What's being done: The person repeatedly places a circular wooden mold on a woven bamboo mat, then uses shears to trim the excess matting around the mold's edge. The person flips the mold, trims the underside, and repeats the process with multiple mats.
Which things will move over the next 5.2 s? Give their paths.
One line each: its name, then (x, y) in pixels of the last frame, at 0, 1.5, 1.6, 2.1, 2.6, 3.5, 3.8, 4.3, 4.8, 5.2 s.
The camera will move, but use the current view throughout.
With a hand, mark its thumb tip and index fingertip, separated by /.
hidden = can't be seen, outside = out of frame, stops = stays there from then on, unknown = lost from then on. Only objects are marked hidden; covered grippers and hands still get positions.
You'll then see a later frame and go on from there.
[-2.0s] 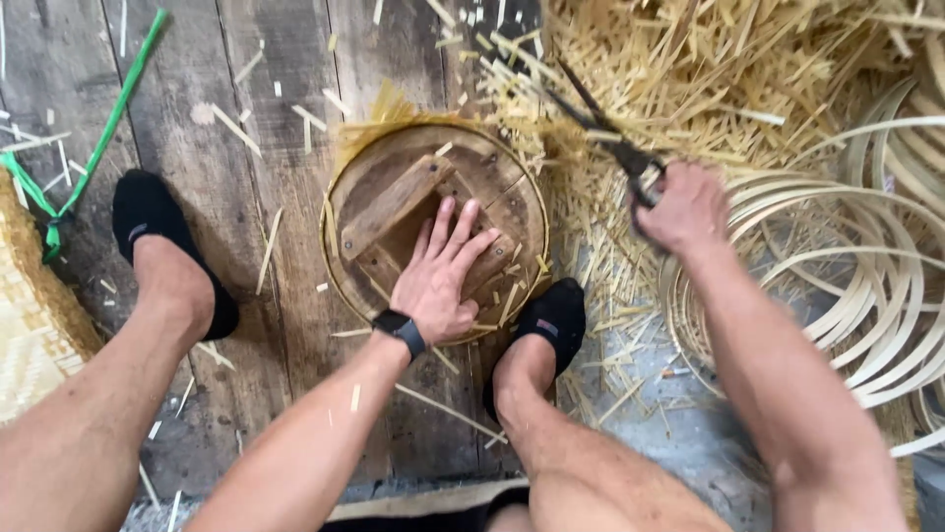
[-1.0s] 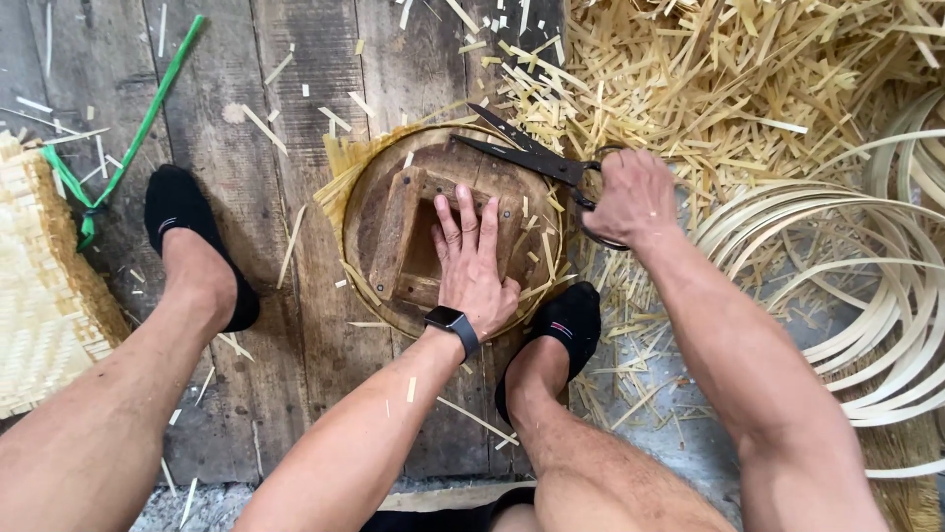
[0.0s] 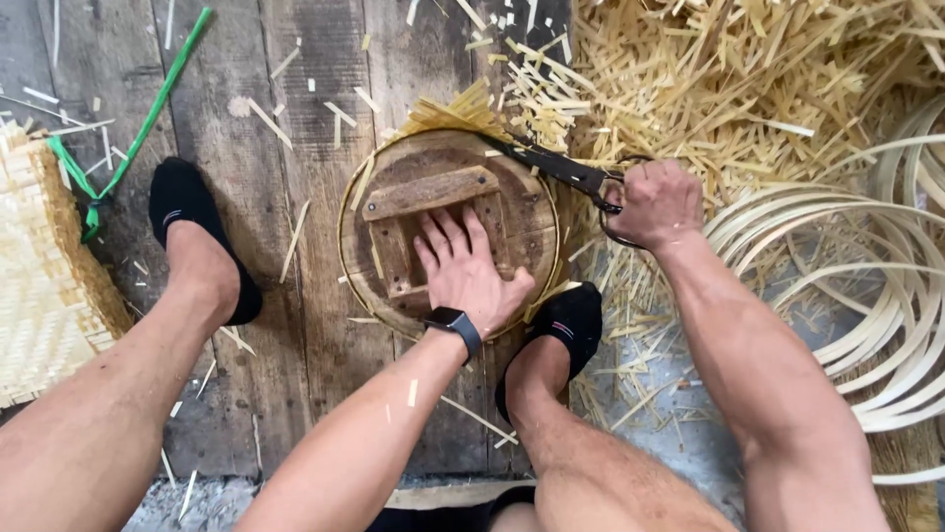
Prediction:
black metal shears: (576, 174) (586, 229) (590, 220) (604, 199) (620, 193) (552, 169) (577, 188) (553, 178) (671, 149) (665, 150)
round wooden mold: (449, 233) (460, 235) (462, 235) (460, 234) (460, 235) (451, 242) (437, 246) (444, 257) (456, 261) (456, 261)
round woven bamboo tray: (449, 233) (460, 235) (461, 235) (458, 235) (458, 235) (451, 242) (436, 247) (443, 258) (448, 265) (468, 255)
left hand: (522, 272)/(460, 209) (520, 295)/(492, 219) (521, 294)/(493, 216) (522, 298)/(492, 216) (480, 310)/(494, 233) (446, 327)/(483, 267) (407, 321)/(466, 283) (411, 319)/(464, 295) (472, 251)/(462, 262) (539, 157)/(518, 158)
right hand: (623, 191)/(636, 206) (586, 257)/(630, 261) (607, 252)/(632, 255) (634, 216)/(654, 227) (648, 204)/(672, 220) (592, 202)/(614, 190) (615, 203)/(637, 213) (588, 186)/(614, 203) (650, 203)/(724, 179) (564, 241)/(572, 238)

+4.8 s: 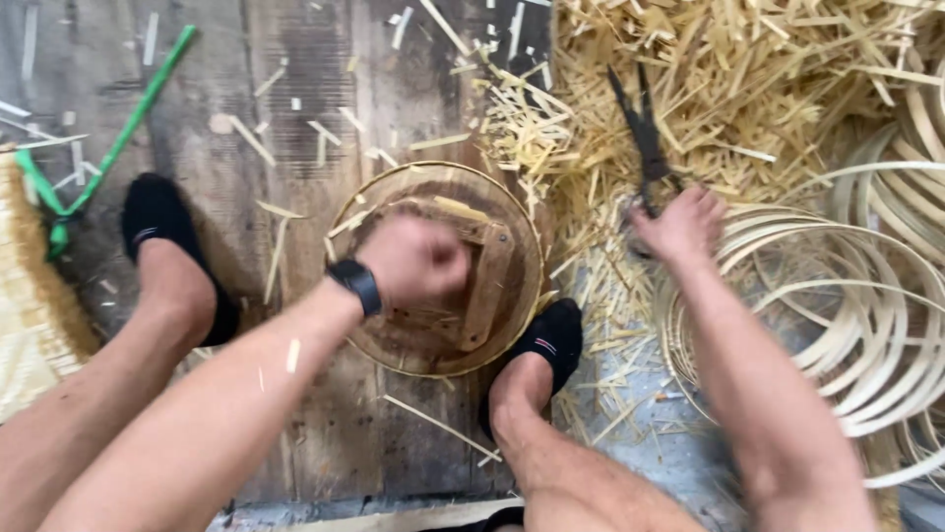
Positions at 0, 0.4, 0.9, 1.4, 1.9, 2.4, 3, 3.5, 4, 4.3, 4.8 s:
round wooden mold: (436, 269) (436, 269) (449, 257) (443, 257) (450, 230) (441, 207) (494, 206) (643, 289) (485, 211) (511, 233) (469, 206)
round woven bamboo tray: (436, 269) (456, 259) (454, 252) (428, 260) (422, 246) (415, 222) hidden (305, 182) hidden hidden hidden
stack of woven bamboo mats: (29, 296) (29, 296) (29, 296) (29, 296) (29, 296) (29, 296) (29, 296) (29, 296) (29, 296) outside outside
green plastic strap: (121, 140) (121, 140) (121, 140) (121, 140) (121, 140) (121, 140) (121, 140) (121, 140) (121, 140) (121, 140) (110, 62)
left hand: (459, 256)/(449, 266) (525, 164)/(504, 166) (500, 144)/(472, 150) (366, 193)/(354, 190) (360, 285)/(355, 282) (382, 296)/(371, 294) (369, 315)/(341, 255) (363, 235)/(364, 222) (79, 152)/(1, 128) (77, 281)/outside (75, 248)/(56, 247)
right hand: (632, 211)/(701, 189) (550, 247)/(557, 244) (547, 256)/(552, 263) (539, 269)/(544, 267) (543, 255)/(549, 253) (531, 251)/(539, 254) (513, 220)/(506, 203) (748, 325)/(709, 254) (655, 235)/(594, 184) (653, 226)/(604, 186) (578, 242)/(550, 203)

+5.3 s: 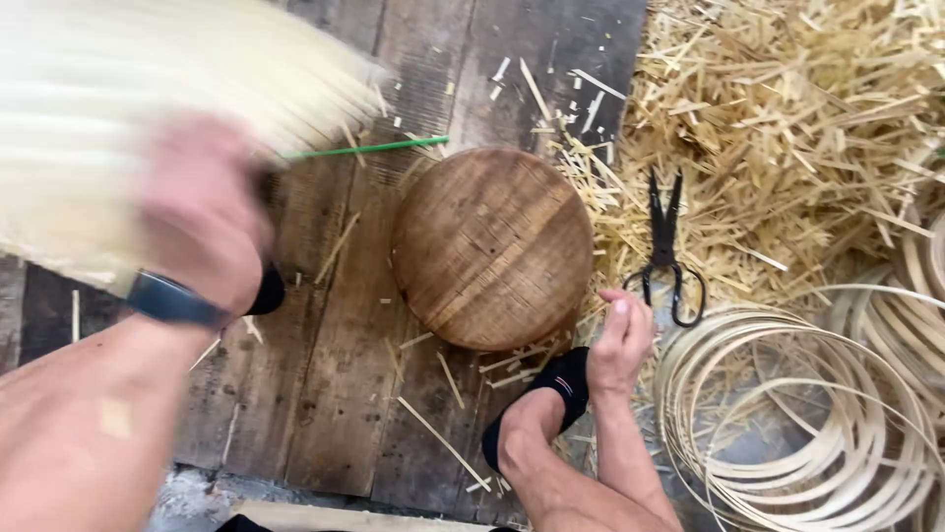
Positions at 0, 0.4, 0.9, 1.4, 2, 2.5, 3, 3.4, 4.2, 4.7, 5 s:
square woven bamboo mat: (133, 118) (491, 252) (487, 241) (561, 293) (485, 240) (496, 237) stops
thin bamboo hoop: hidden hidden hidden hidden (834, 480) (872, 480) (753, 290) (743, 167) hidden hidden hidden
thin bamboo hoop: hidden hidden hidden hidden hidden hidden hidden hidden hidden (869, 438) (928, 434)
stack of woven bamboo mats: (56, 148) (87, 159) stops
left hand: (223, 152)/(248, 162) (449, 358)/(462, 303) (393, 238)/(375, 233) (505, 362)/(508, 358) (396, 237)/(379, 216) (399, 215)/(355, 167) (639, 211)/(686, 227) (492, 122)/(523, 148) (486, 218)/(497, 215) (480, 236)/(488, 233) (539, 298)/(546, 285)
right hand: (620, 305)/(614, 294) (578, 302)/(582, 296) (539, 298)/(594, 264) (478, 307)/(493, 254) (661, 340)/(716, 327) (771, 497)/(786, 482) (810, 467)/(805, 446) (695, 403)/(678, 373) outside (788, 479)/(785, 456) (898, 449)/(897, 429)

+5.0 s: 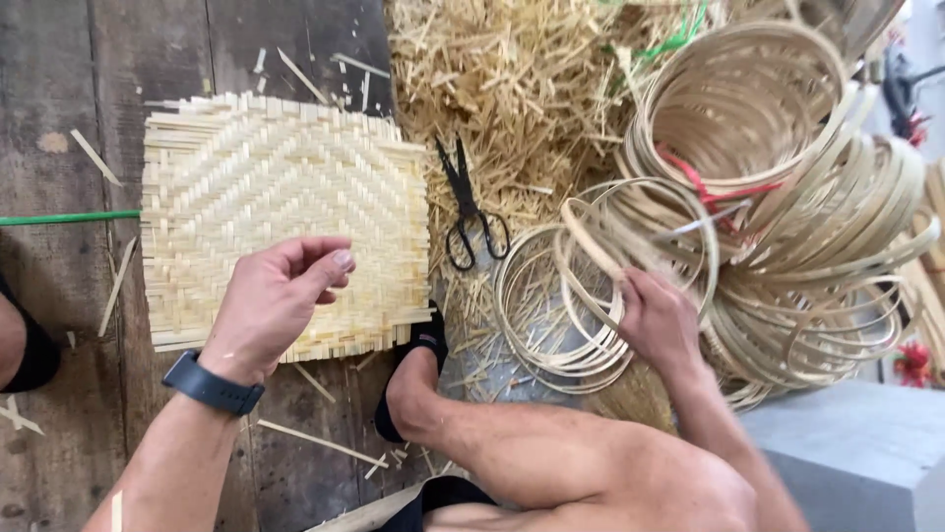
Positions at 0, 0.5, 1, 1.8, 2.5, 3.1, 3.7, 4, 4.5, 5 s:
square woven bamboo mat: (285, 226) (285, 226) (285, 226) (285, 226) (285, 226) (285, 226) (285, 226) (285, 226) (285, 226) (304, 204)
thin bamboo hoop: (638, 266) (700, 282) (692, 245) (396, 353) (308, 132) (263, 163) (294, 227) (294, 226) (301, 235) (309, 227)
left hand: (343, 257)/(349, 247) (400, 283)/(399, 272) (512, 296)/(507, 263) (291, 98)/(330, 258) (12, 113)/(78, 141) outside/(59, 108) (170, 238)/(162, 226) (168, 237)/(156, 232) (178, 241)/(167, 239) (302, 122)/(305, 116)
right hand: (628, 283)/(624, 271) (764, 351)/(760, 344) (712, 258)/(701, 250) (342, 226)/(405, 204) (525, 106)/(479, 112) (425, 168)/(428, 131) (402, 216)/(405, 198) (401, 217)/(406, 206) (406, 227)/(408, 219) (265, 332)/(246, 283)

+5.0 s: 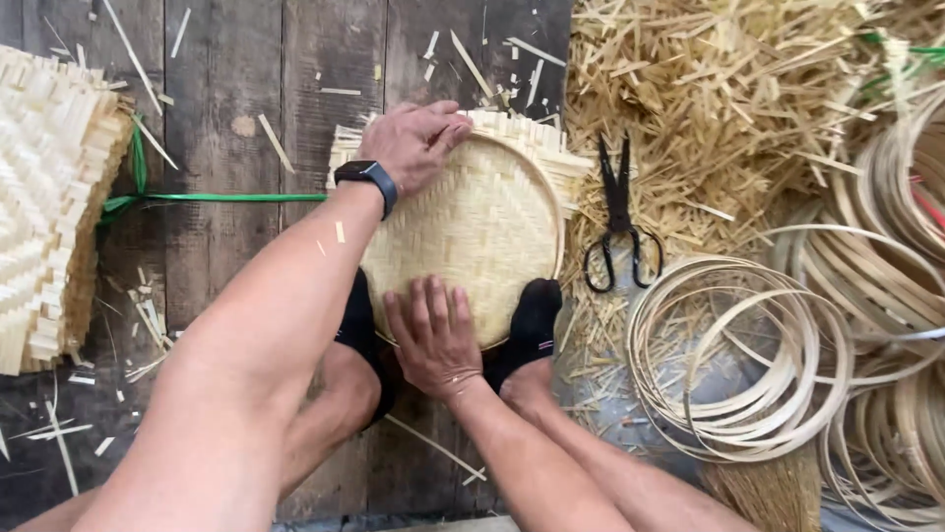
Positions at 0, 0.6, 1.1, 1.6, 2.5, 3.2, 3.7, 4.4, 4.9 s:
black metal shears: (619, 222) (619, 222) (619, 222) (619, 222) (619, 222) (614, 222) (596, 274) (538, 223) (544, 225)
round wooden mold: hidden hidden hidden hidden (433, 243) (449, 238) (435, 224) (442, 243) (456, 252)
square woven bamboo mat: (461, 225) (448, 261) (443, 249) (469, 172) (434, 245) (451, 241) (439, 228) (442, 246) (456, 255)
thin bamboo hoop: (455, 239) (450, 262) (443, 249) (468, 161) (433, 243) (449, 241) (435, 227) (442, 246) (456, 255)
left hand: (466, 126)/(468, 118) (455, 133)/(442, 151) (359, 148)/(354, 173) (218, 84)/(299, 96) (408, 273)/(358, 206) (483, 228)/(432, 158) (483, 223)/(418, 161) (517, 241)/(431, 186) (519, 298)/(469, 206)
right hand: (399, 336)/(391, 291) (499, 153)/(485, 161) (540, 173)/(525, 211) (678, 186)/(580, 183) (459, 242)/(482, 186) (604, 271)/(643, 238) (582, 283)/(596, 311) (553, 257)/(584, 249) (571, 268)/(592, 251)

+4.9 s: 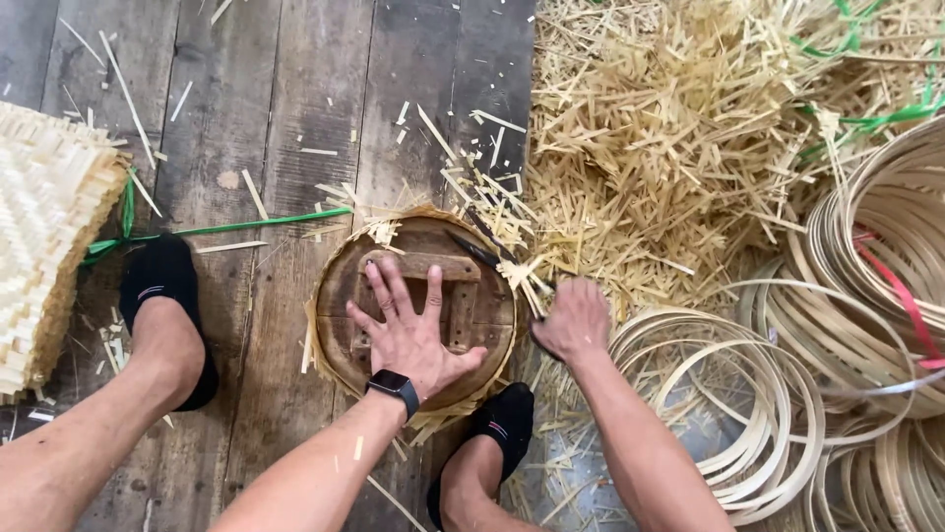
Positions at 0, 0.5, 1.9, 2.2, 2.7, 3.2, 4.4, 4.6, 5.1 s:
black metal shears: (517, 273) (516, 269) (504, 272) (540, 302) (530, 293) (528, 290) (519, 291) (551, 292) (567, 284)
round wooden mold: (418, 309) (413, 319) (405, 327) (396, 325) (394, 315) (399, 318) (393, 318) stops
square woven bamboo mat: (418, 312) (413, 322) (402, 327) (395, 324) (394, 315) (399, 318) (393, 318) stops
thin bamboo hoop: (418, 312) (413, 320) (405, 327) (396, 325) (394, 315) (399, 318) (393, 318) stops
left hand: (482, 354)/(430, 262) (458, 386)/(445, 280) (465, 366)/(446, 269) (477, 306)/(403, 277) (477, 330)/(420, 277) (462, 371)/(437, 292) (464, 341)/(416, 268) (450, 357)/(422, 276) (427, 382)/(433, 296)
right hand: (545, 317)/(565, 300) (549, 308)/(560, 297) (538, 310)/(556, 299) (569, 324)/(579, 321) (558, 312)/(571, 314) (556, 309)/(573, 307) (535, 318)/(559, 313) (564, 317)/(586, 324) (577, 314)/(589, 324)

